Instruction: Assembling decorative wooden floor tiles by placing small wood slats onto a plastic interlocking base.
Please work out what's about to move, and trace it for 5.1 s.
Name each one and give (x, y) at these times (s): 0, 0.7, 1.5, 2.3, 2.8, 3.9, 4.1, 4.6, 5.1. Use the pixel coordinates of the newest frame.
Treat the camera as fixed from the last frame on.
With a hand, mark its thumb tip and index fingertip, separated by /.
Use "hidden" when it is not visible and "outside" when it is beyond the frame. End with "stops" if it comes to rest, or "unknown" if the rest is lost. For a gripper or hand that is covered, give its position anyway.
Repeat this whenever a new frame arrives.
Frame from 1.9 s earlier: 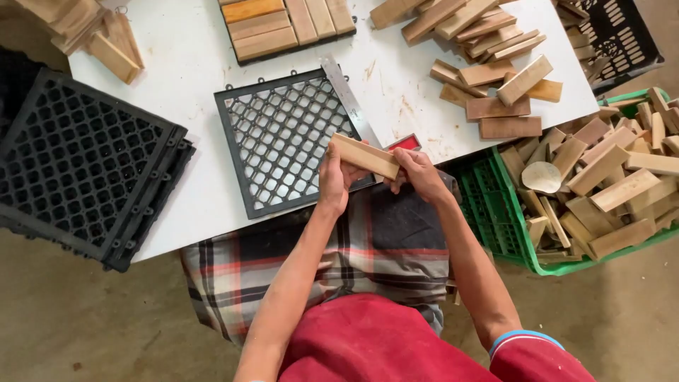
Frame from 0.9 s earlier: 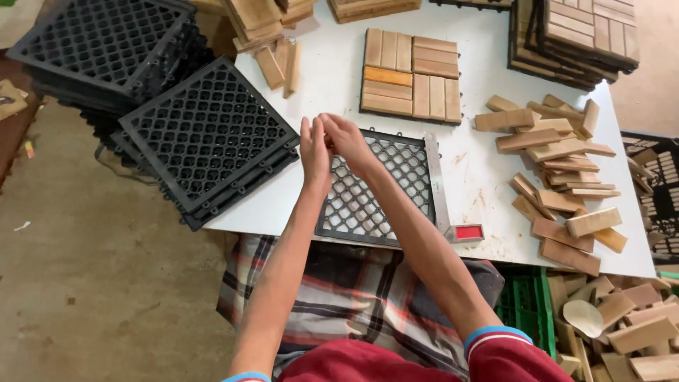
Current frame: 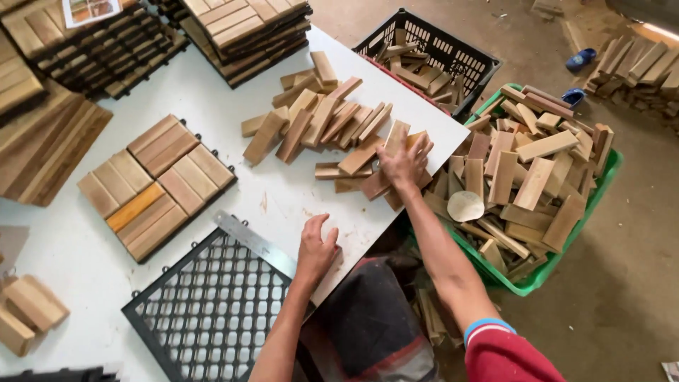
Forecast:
two-tone brown wooden slat: (408, 189) (408, 189) (408, 189) (408, 189) (382, 215) (244, 344) (222, 370) outside outside
light beige wooden slat: (396, 141) (334, 155) (335, 162) (346, 173) (344, 184) (339, 206) (339, 206) (339, 206) (349, 193)
orange wooden slat: (416, 141) (374, 156) (364, 170) (379, 178) (384, 186) stops
reddish tan wooden slat: (359, 157) (316, 157) (320, 161) (330, 171) (334, 180) stops
reddish brown wooden slat: (380, 181) (355, 185) (327, 189) (341, 207) stops
left hand: (336, 229)/(329, 215) (340, 178)/(308, 159) (337, 180)/(297, 159) (332, 180)/(292, 162) (325, 189)/(289, 176) (225, 364)/(211, 356) outside outside (232, 366)/(230, 349)
right hand: (371, 146)/(403, 129) (334, 187)/(325, 160) (282, 112)/(288, 105) (384, 220)/(400, 205) (375, 236)/(384, 214) (277, 335)/(273, 306) (256, 352)/(249, 323) (249, 377)/(243, 344) (351, 217)/(349, 181)

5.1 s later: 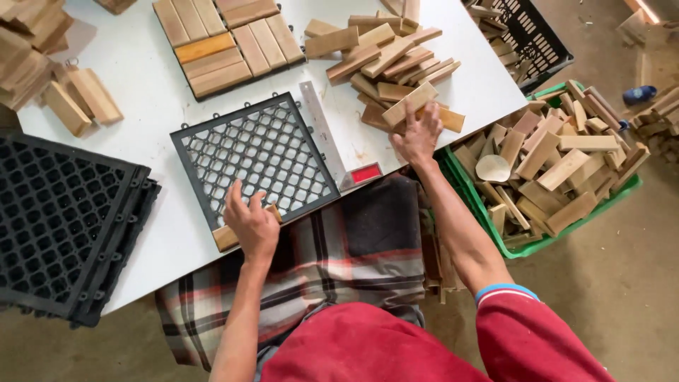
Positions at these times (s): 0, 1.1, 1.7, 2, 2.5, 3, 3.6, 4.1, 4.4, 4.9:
light beige wooden slat: (410, 104) (357, 152) (324, 254) (302, 248) (249, 241) (267, 219) (236, 205) (235, 210) (233, 211) (239, 205)
left hand: (257, 212)/(262, 196) (345, 178)/(334, 173) (314, 199)/(340, 194) (289, 218)/(322, 205) (214, 227)/(246, 199) (220, 223)/(234, 212) (211, 220)/(205, 215) (199, 224)/(208, 228) (203, 224)/(208, 233) (214, 225)/(206, 233)
right hand: (393, 135)/(406, 99) (372, 158)/(371, 159) (296, 219)/(294, 179) (320, 176)/(319, 149) (303, 271)/(295, 252) (306, 215)/(300, 206) (264, 197)/(264, 181) (264, 201)/(263, 188) (262, 201)/(259, 185) (266, 198)/(267, 185)

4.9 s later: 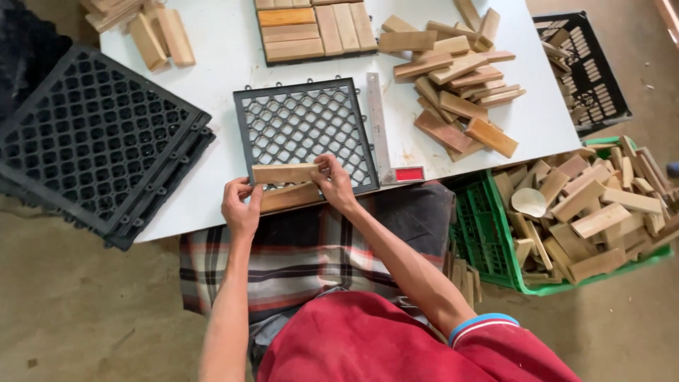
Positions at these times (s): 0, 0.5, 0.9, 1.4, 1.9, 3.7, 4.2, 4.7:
light beige wooden slat: (285, 173) (396, 138) (413, 140) stops
orange wooden slat: (491, 137) (491, 137) (495, 137) (464, 136) (333, 181) (284, 175) stops
left hand: (260, 185)/(250, 190) (259, 186)/(255, 193) (258, 186)/(253, 194) (258, 186)/(253, 194) (314, 180)/(302, 166) (272, 176)/(263, 167) (275, 171)/(264, 163) (276, 177)/(264, 168)
right hand: (311, 173)/(316, 161) (415, 151)/(422, 148) (460, 148)/(471, 134) (456, 157)/(479, 142) (366, 168)/(360, 165) (346, 241)/(329, 234) unknown

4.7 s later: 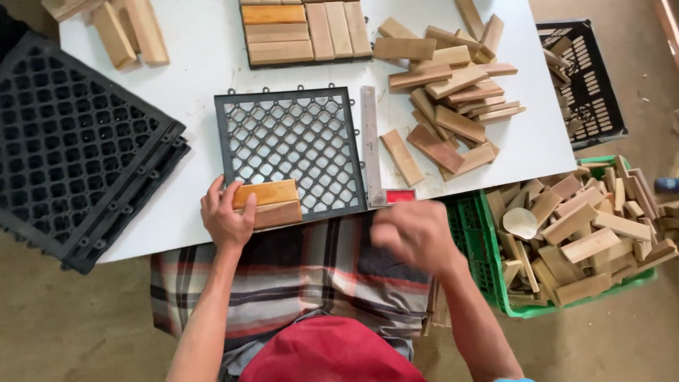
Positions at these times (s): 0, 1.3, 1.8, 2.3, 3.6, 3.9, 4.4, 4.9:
tan wooden slat: (420, 76) (331, 188) (291, 196) (263, 173) stops
reddish tan wooden slat: (459, 124) (459, 124) (459, 124) (459, 124) (455, 124) (452, 130) (398, 152) (351, 184)
left hand: (253, 196)/(240, 186) (279, 196)/(268, 181) (247, 193)/(253, 182) (234, 178)/(226, 169) (233, 181)/(229, 165) (233, 180)/(229, 164) (235, 181)/(228, 163) (323, 202)/(322, 188)
right hand: (378, 251)/(380, 237) (359, 174)/(347, 182) (330, 180)/(324, 178) (295, 167)/(296, 162) (442, 132)/(467, 116) (439, 136)/(454, 120) (418, 137)/(421, 127) (373, 173)/(374, 153)

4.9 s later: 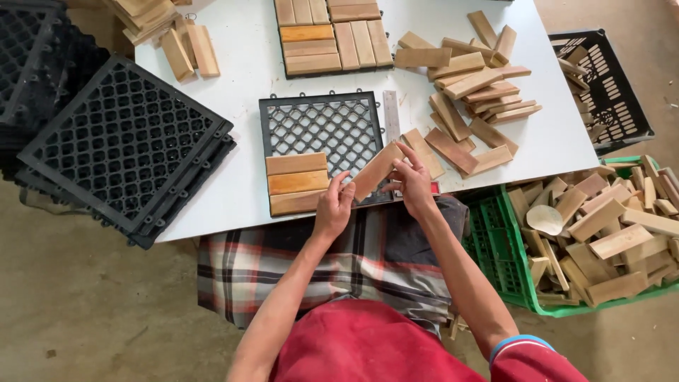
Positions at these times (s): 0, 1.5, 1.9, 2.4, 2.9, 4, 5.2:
reddish tan wooden slat: (377, 171) (318, 179) (196, 59) stops
reddish brown wooden slat: (451, 151) (451, 151) (451, 151) (451, 151) (463, 144) (302, 146) (291, 149)
left hand: (351, 186)/(350, 175) (325, 183)/(315, 187) (245, 113)/(232, 118) (337, 183)/(335, 178) (336, 186)/(334, 184) (270, 153)/(269, 142) (306, 170)/(302, 153)
right hand: (396, 162)/(397, 145) (325, 188)/(322, 192) (262, 128)/(262, 129) (386, 153)/(386, 157) (462, 159)/(462, 155) (317, 148)/(325, 133) (316, 164)/(314, 151)

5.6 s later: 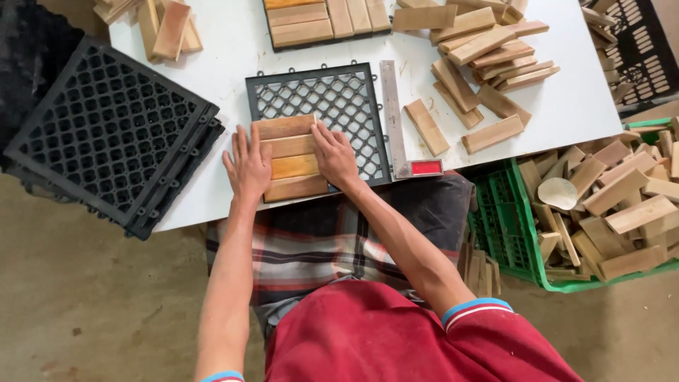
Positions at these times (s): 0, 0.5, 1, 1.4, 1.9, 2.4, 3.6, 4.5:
dark brown wooden slat: (454, 85) (454, 85) (452, 83) (403, 113) (386, 105) (354, 127) (351, 163) (303, 161)
left hand: (271, 150)/(258, 132) (322, 158)/(308, 133) (321, 157)/(308, 132) (324, 156)/(305, 129) (324, 157)/(305, 131) (322, 155)/(304, 130) (331, 175)/(327, 160) (288, 141)/(312, 138)
right hand: (315, 143)/(312, 126) (352, 129)/(356, 101) (459, 103)/(463, 94) (416, 133)/(422, 116) (389, 102)/(390, 92) (360, 110)/(354, 105) (394, 161)/(390, 138) (366, 165)/(351, 181)

